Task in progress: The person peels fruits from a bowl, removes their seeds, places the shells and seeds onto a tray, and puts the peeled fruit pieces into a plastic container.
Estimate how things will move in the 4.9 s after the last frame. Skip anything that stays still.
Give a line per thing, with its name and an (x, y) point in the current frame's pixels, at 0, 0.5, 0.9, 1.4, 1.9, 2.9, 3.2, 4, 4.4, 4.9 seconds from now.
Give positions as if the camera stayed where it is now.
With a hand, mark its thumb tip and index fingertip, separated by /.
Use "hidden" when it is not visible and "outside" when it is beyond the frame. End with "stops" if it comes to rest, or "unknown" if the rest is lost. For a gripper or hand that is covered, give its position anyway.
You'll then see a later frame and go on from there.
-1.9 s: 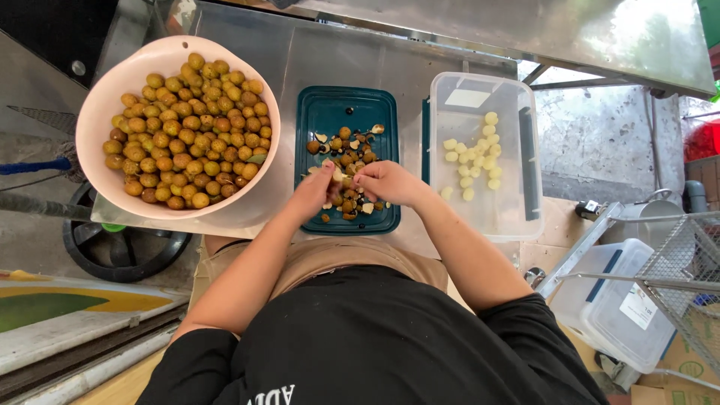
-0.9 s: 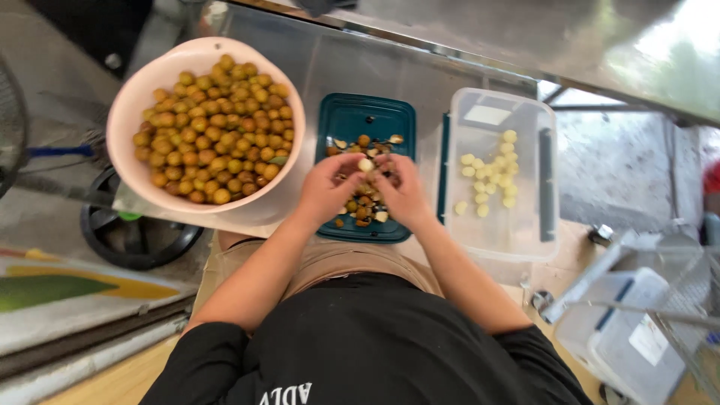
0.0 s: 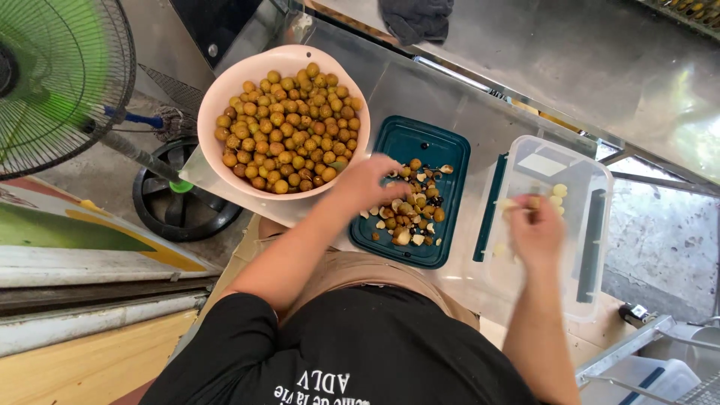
thin metal pitting tool: hidden (509, 215) (443, 211) (537, 236) (512, 222) (432, 182) (431, 180) (498, 235) (503, 233) (504, 231)
longan fruit: hidden hidden (382, 130) (417, 178) (417, 173) (418, 168) (417, 168) (399, 195) (408, 198) (414, 192)
left hand: (406, 190)/(397, 169) (326, 112)/(325, 105) (374, 134)/(383, 125) (411, 168)/(424, 170) (406, 164)/(412, 171) (410, 172)/(417, 158) (413, 176)/(415, 159) (407, 172)/(400, 199) (407, 180)/(408, 194) (413, 180)/(408, 197)
right hand: (514, 206)/(516, 200) (502, 221)/(505, 201) (451, 221)/(441, 201) (445, 201)/(432, 166) (441, 190)/(425, 160) (436, 193)/(432, 187) (436, 190)/(433, 182) (424, 206)/(425, 206) (426, 208)/(423, 199) (425, 204)/(429, 199)

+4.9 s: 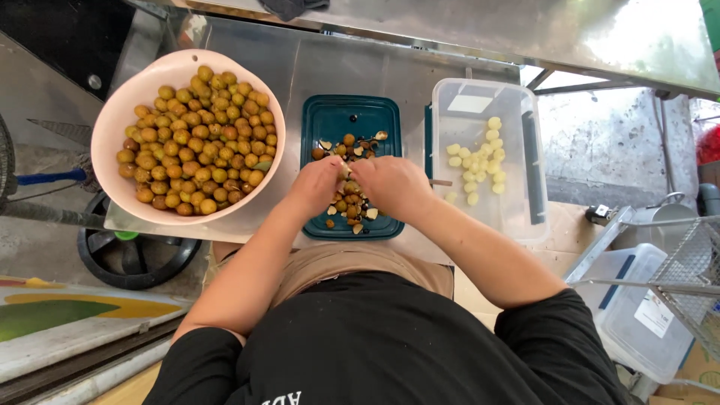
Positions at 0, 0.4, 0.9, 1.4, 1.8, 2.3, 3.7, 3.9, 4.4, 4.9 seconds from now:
thin metal pitting tool: (439, 182) (396, 179) (351, 177) (354, 165) (376, 149) hidden hidden (462, 178) (391, 182) (367, 176)
longan fruit: (344, 171) (343, 174) (330, 173) (342, 166) (339, 160) (353, 187) (475, 172) hidden hidden hidden
longan fruit: hidden hidden hidden hidden hidden hidden hidden hidden (231, 83) (326, 139)
left hand: (337, 160)/(341, 178) (338, 168)/(338, 181) (320, 157)/(331, 187) (338, 173)/(345, 151) (330, 163)/(338, 152) (348, 194)/(351, 179) (201, 84)/(195, 80) (213, 97)/(208, 92) (213, 81)/(233, 74) (318, 150)/(322, 119)
right hand: (356, 180)/(360, 174) (357, 179)/(353, 179) (358, 176)/(355, 190) (350, 170)/(346, 160) (359, 159)/(356, 158) (353, 195)/(357, 179) (468, 181)/(471, 168) (449, 189)/(448, 180) (395, 196)/(385, 177) (378, 188)/(363, 168)

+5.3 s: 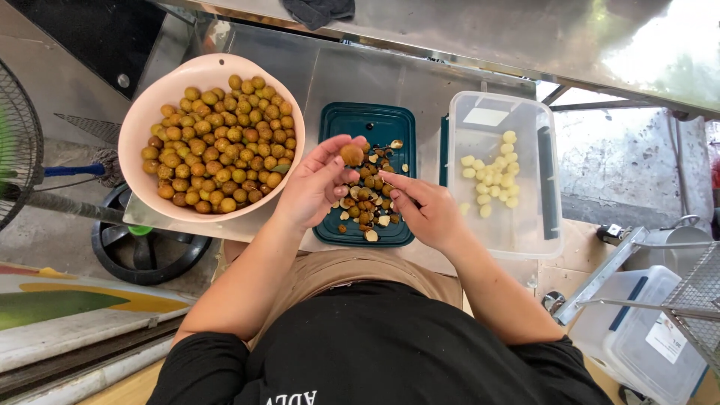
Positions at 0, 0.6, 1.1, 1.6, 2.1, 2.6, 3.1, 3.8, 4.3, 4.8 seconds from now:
thin metal pitting tool: (385, 180) (476, 201) (475, 192) (449, 203) (402, 185) (363, 169) (357, 170) (359, 170) (359, 171) (357, 179)
longan fruit: (352, 155) (356, 164) (354, 169) (355, 169) (367, 203) (349, 162) (348, 167) (347, 165) (346, 168) (347, 175)
left hand: (338, 160)/(348, 142) (343, 161)/(357, 148) (345, 166)/(362, 161) (349, 171)/(359, 160) (364, 201)/(373, 201) (343, 168)/(347, 150) (348, 174)/(345, 154) (341, 173)/(345, 152) (340, 176)/(344, 154) (344, 176)/(349, 160)
right hand: (396, 194)/(382, 173) (382, 183)/(362, 148) (382, 189)/(360, 158) (374, 181)/(357, 157) (386, 155)/(380, 142) (373, 181)/(372, 175) (364, 179)/(361, 176) (366, 180)/(363, 176) (367, 182)/(365, 175) (364, 187)/(364, 181)

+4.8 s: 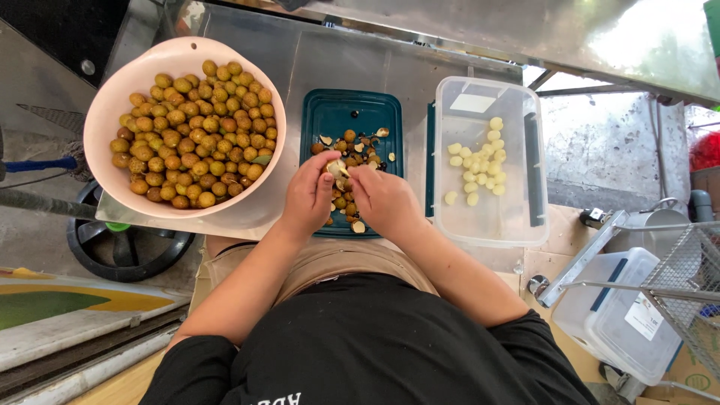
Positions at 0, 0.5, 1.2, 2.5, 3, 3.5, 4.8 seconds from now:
thin metal pitting tool: (345, 173) (429, 209) (434, 196) hidden (348, 190) (348, 189) (360, 155)
longan fruit: (335, 169) (335, 181) (336, 182) (339, 179) (338, 186) (339, 184) (338, 164)
left hand: (331, 170)/(336, 153) (331, 165)/(345, 184) (338, 158)/(344, 183) (335, 165)/(335, 181) (328, 164)/(346, 190) (330, 164)/(341, 197) (333, 166)/(338, 153)
right hand: (353, 181)/(352, 174) (355, 195)/(359, 196) (354, 186)/(365, 187) (350, 186)/(353, 187) (350, 189)/(350, 200) (352, 189)/(349, 201) (360, 169)/(359, 166)

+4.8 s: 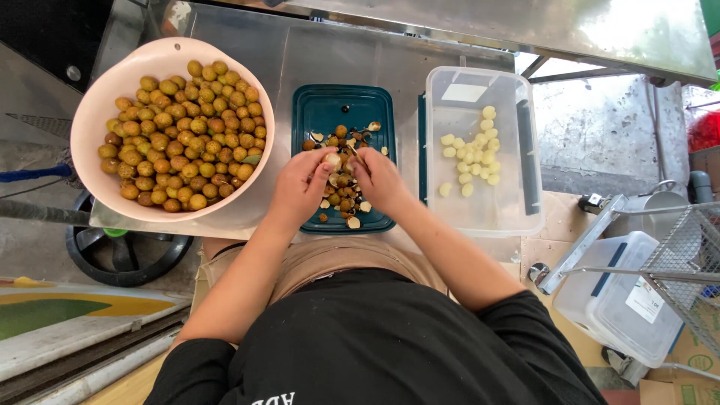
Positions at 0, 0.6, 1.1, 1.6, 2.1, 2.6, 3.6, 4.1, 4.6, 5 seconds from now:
thin metal pitting tool: (354, 152) (351, 159) hidden hidden hidden (370, 166) (396, 194) (407, 207) (396, 204) (384, 198)
longan fruit: (332, 162) (339, 170) (339, 165) (351, 165) (353, 171) (354, 177) (474, 148) hidden hidden hidden
pile of longan shells and seeds: (343, 174) (343, 174) (343, 174) (343, 174) (343, 174) (343, 174) (345, 167) (339, 152) (339, 145) (339, 145)
left hand: (328, 164)/(332, 151) (335, 173)/(340, 160) (325, 159)/(330, 153) (345, 173)/(351, 157) (339, 170)/(344, 164) (342, 174)/(349, 169) (367, 225)/(368, 178) (355, 194)/(352, 145) (160, 128)/(167, 118) (143, 159)/(140, 145)
right hand: (355, 166)/(354, 163) (343, 169)/(350, 175) (353, 162)/(348, 164) (355, 164)/(354, 164) (350, 170)/(351, 167) (355, 178)/(359, 169) (458, 146)/(469, 132) (386, 192)/(387, 177) (382, 194)/(380, 187) (384, 199)/(371, 195)

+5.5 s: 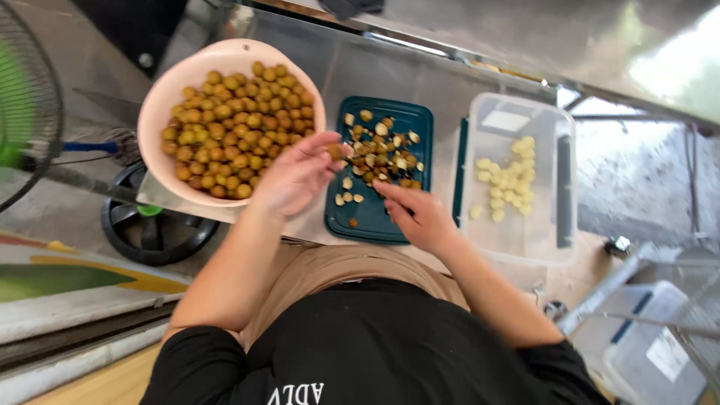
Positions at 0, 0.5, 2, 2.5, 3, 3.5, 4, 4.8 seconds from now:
thin metal pitting tool: (378, 186) (488, 200) (378, 171) (378, 173) (457, 213) (462, 195) (382, 177) (465, 186)
longan fruit: (335, 152) (368, 168) (366, 160) (367, 167) (367, 174) (363, 182) (374, 177) (370, 183)
left hand: (324, 156)/(335, 137) (363, 164)/(377, 160) (361, 165)/(366, 148) (361, 168)/(370, 159) (355, 164)/(370, 169) (369, 160)/(361, 193) (374, 173)/(374, 173) (374, 164)/(365, 195)
right hand: (390, 204)/(379, 181) (395, 187)/(375, 155) (385, 180)/(380, 173) (384, 180)/(381, 172) (384, 185)/(388, 185) (387, 191)/(392, 190) (387, 183)/(390, 183) (394, 189)/(397, 188)

